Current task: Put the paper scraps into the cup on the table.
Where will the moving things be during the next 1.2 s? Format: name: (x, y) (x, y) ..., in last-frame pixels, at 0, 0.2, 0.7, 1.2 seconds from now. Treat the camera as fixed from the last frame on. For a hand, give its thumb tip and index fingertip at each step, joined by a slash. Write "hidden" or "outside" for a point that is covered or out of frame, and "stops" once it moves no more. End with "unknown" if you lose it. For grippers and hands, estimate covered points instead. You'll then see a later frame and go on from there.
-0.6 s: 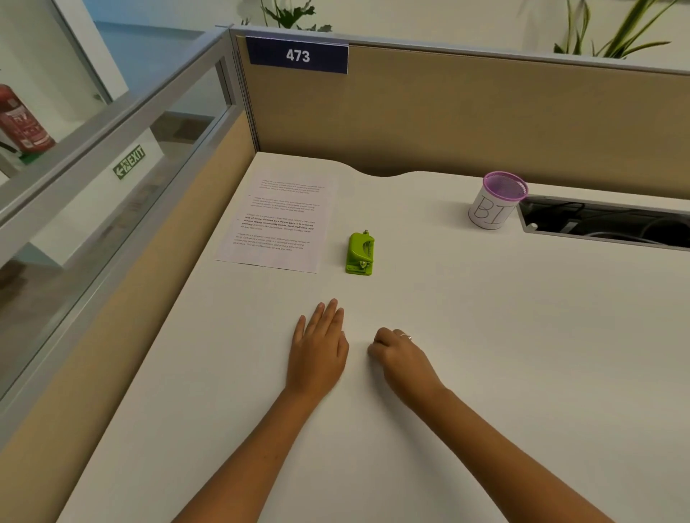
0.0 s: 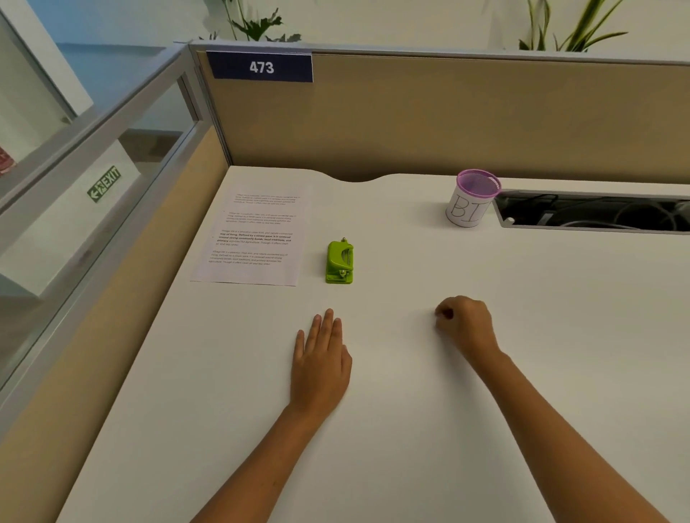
small white paper scraps: (441, 314) (468, 302) (528, 206) (485, 167)
left hand: (342, 347)/(336, 318) (365, 344)/(358, 316) (422, 313)/(409, 288) (430, 306)/(416, 286)
right hand: (447, 318)/(441, 316) (469, 310)/(467, 309) (527, 207)/(528, 203) (496, 164)/(485, 166)

